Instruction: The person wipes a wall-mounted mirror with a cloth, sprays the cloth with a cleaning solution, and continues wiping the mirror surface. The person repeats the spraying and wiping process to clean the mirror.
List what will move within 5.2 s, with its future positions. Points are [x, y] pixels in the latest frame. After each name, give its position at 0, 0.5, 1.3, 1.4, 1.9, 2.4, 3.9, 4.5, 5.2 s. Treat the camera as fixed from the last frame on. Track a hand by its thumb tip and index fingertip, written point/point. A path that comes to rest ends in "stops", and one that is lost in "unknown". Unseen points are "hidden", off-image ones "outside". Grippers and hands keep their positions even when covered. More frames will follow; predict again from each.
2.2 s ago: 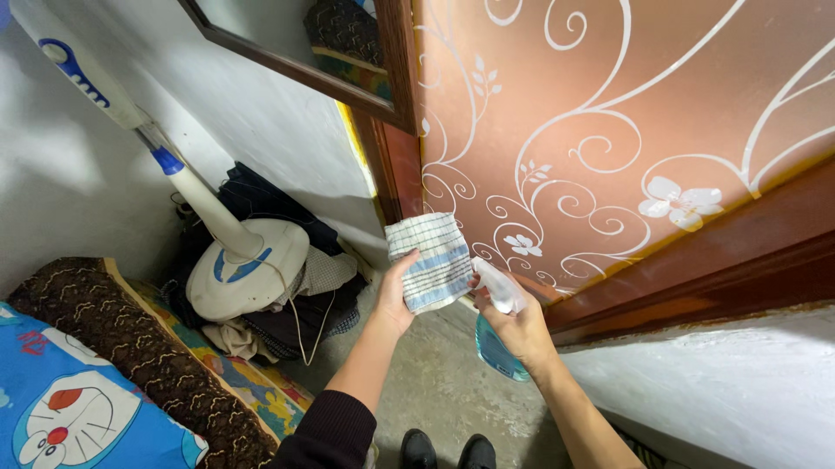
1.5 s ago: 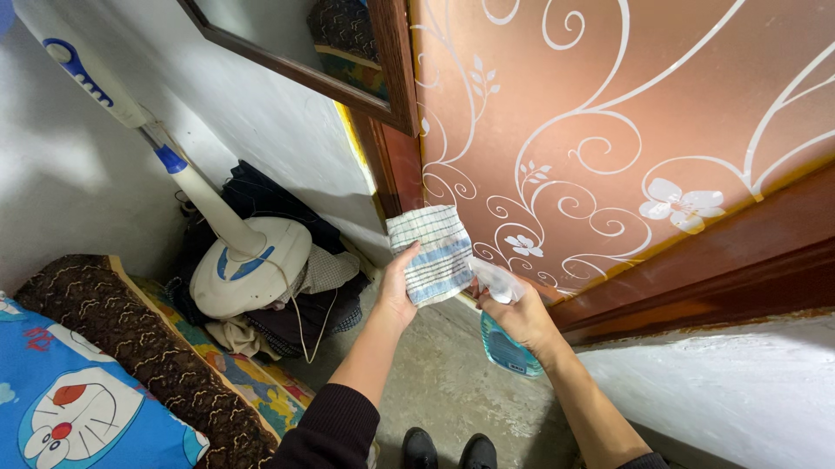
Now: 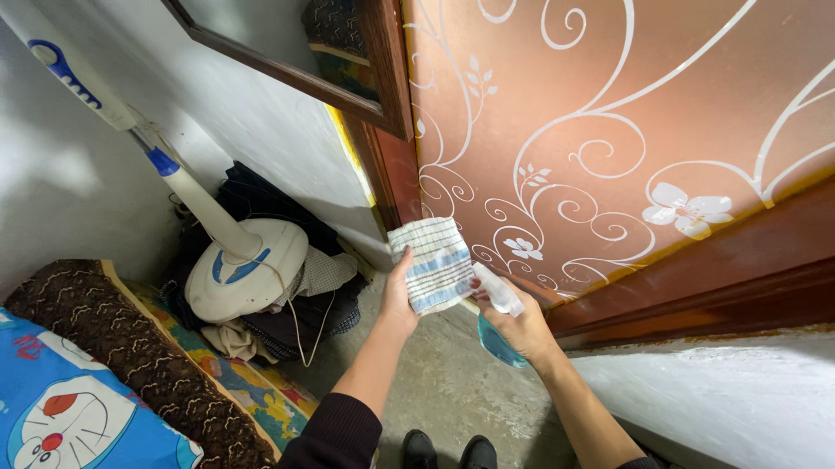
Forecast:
striped white and blue cloth: [433, 264] [425, 285] [236, 392] [190, 422] outside outside outside outside [548, 292]
blue spray bottle with white nozzle: [500, 317] [503, 311] [287, 402] [232, 432] outside outside outside outside hidden
left hand: [409, 248]/[428, 246] [403, 270]/[422, 267] [193, 394]/[231, 370] [140, 428]/[183, 400] outside outside outside outside [341, 290]/[369, 247]
right hand: [485, 310]/[474, 283] [490, 307]/[488, 282] [289, 381]/[282, 348] [243, 409]/[236, 377] outside outside outside outside [609, 328]/[560, 270]

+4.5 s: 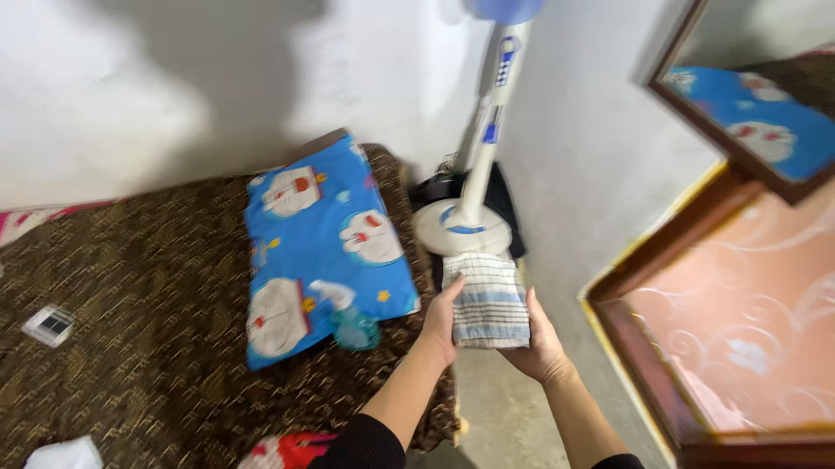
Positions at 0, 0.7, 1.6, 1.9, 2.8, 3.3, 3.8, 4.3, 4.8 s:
striped white and blue cloth: [487, 301] outside hidden hidden hidden hidden hidden hidden hidden
left hand: [462, 276]/[483, 279] outside unknown
right hand: [533, 288]/[492, 290] outside unknown

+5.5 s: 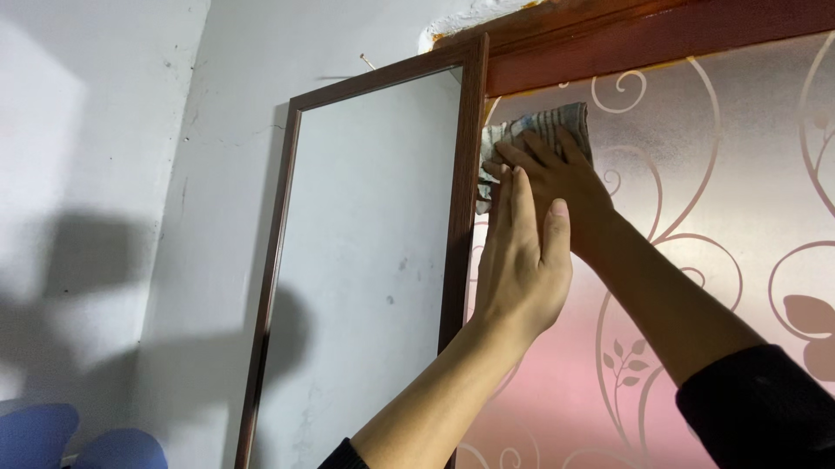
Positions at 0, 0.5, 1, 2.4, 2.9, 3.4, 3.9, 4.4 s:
striped white and blue cloth: [535, 150] [533, 124] [621, 133] [566, 167] [550, 155] [685, 142] [640, 200] [756, 161]
left hand: [557, 203]/[514, 169] [571, 205]/[520, 163] [583, 220]/[532, 179] [593, 231]/[544, 188] [588, 227]/[537, 186] [619, 226]/[568, 182] [658, 230]/[602, 184] [726, 244]/[660, 192]
right hand: [507, 203]/[488, 160] [504, 183]/[490, 124] [572, 188]/[581, 119] [541, 230]/[531, 178] [520, 203]/[503, 158] [623, 191]/[631, 132] [594, 257]/[594, 200] [679, 218]/[691, 149]

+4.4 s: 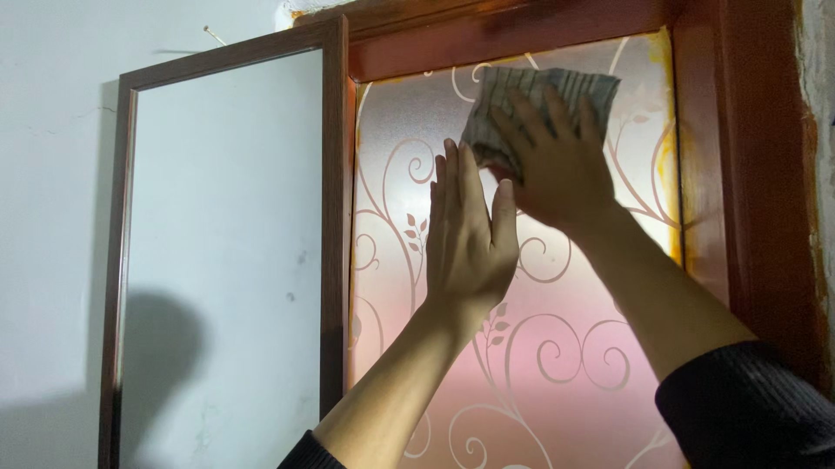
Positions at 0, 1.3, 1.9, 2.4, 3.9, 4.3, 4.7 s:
striped white and blue cloth: [540, 117] [609, 87] [497, 97] [386, 182] [483, 213] [507, 200] [589, 168]
left hand: [505, 188]/[461, 147] [562, 157]/[521, 117] [442, 176]/[403, 145] [424, 212]/[386, 167] [448, 253]/[411, 205] [474, 251]/[435, 205] [527, 268]/[487, 218]
right hand: [493, 172]/[494, 108] [553, 116]/[612, 61] [438, 126]/[475, 73] [401, 194]/[375, 159] [447, 264]/[438, 207] [464, 252]/[459, 195] [537, 205]/[561, 146]

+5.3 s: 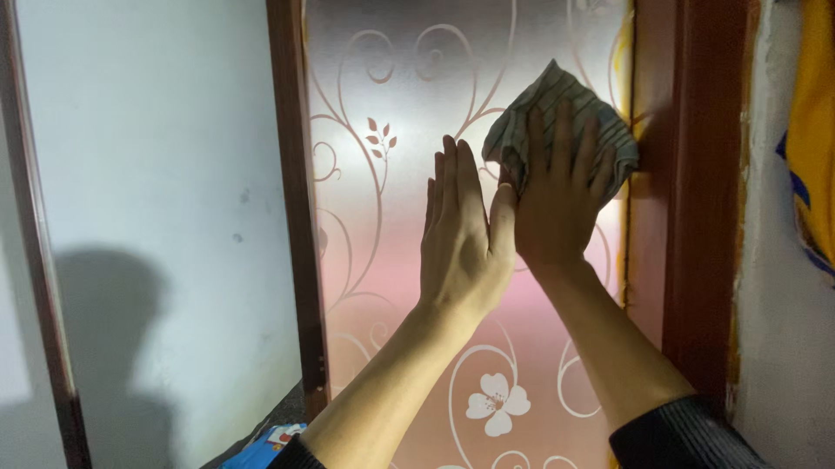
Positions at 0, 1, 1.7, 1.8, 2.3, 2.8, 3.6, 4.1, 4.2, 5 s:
striped white and blue cloth: [561, 130] [381, 131] [344, 138] [335, 153] [419, 150] [422, 216] [524, 209] [432, 206] [415, 219] [335, 191]
left hand: [502, 192]/[459, 145] [395, 224]/[352, 170] [354, 233]/[317, 182] [357, 233]/[319, 186] [373, 230]/[333, 182] [398, 243]/[358, 196] [458, 270]/[416, 219] [391, 261]/[348, 213] [367, 252]/[325, 211] [328, 199]/[289, 161]
right hand: [505, 165]/[535, 110] [348, 185]/[332, 126] [320, 185]/[304, 127] [307, 202]/[288, 146] [381, 204]/[366, 147] [394, 264]/[388, 205] [473, 252]/[480, 194] [396, 261]/[379, 205] [388, 272]/[369, 223] [316, 243]/[294, 194]

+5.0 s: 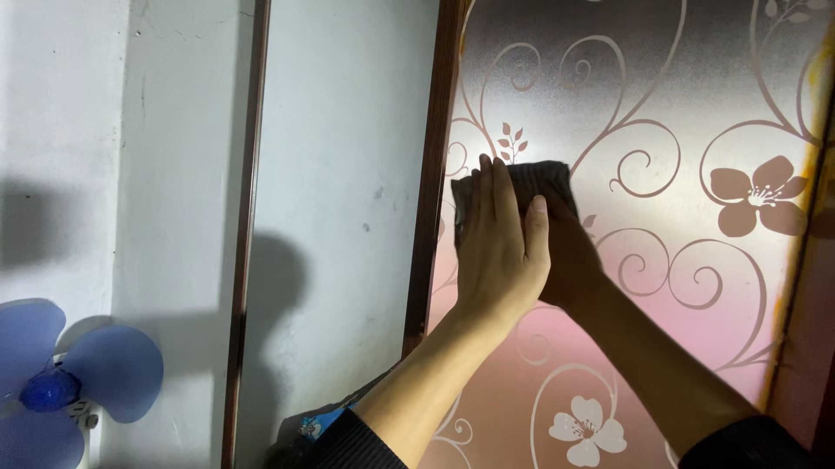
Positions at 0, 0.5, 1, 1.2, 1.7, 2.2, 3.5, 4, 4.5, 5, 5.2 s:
striped white and blue cloth: [519, 198] [521, 142] [526, 94] [525, 130] [643, 82] [809, 86] outside [815, 14] [704, 19] [598, 7] [524, 12]
left hand: [537, 203]/[496, 164] [536, 172]/[495, 136] [533, 161]/[494, 120] [543, 161]/[504, 120] [597, 164]/[562, 120] [729, 150]/[683, 100] [748, 68]/[695, 26] [701, 85]/[656, 45] [636, 93]/[589, 56] [529, 80]/[482, 47] [523, 72]/[477, 33]
right hand: [489, 245]/[479, 196] [482, 180]/[488, 133] [493, 152]/[487, 94] [486, 181]/[490, 128] [585, 133]/[595, 67] [726, 131]/[765, 67] [743, 16]/outside [713, 57]/outside [619, 72]/outside [529, 45]/outside [480, 55]/[474, 4]

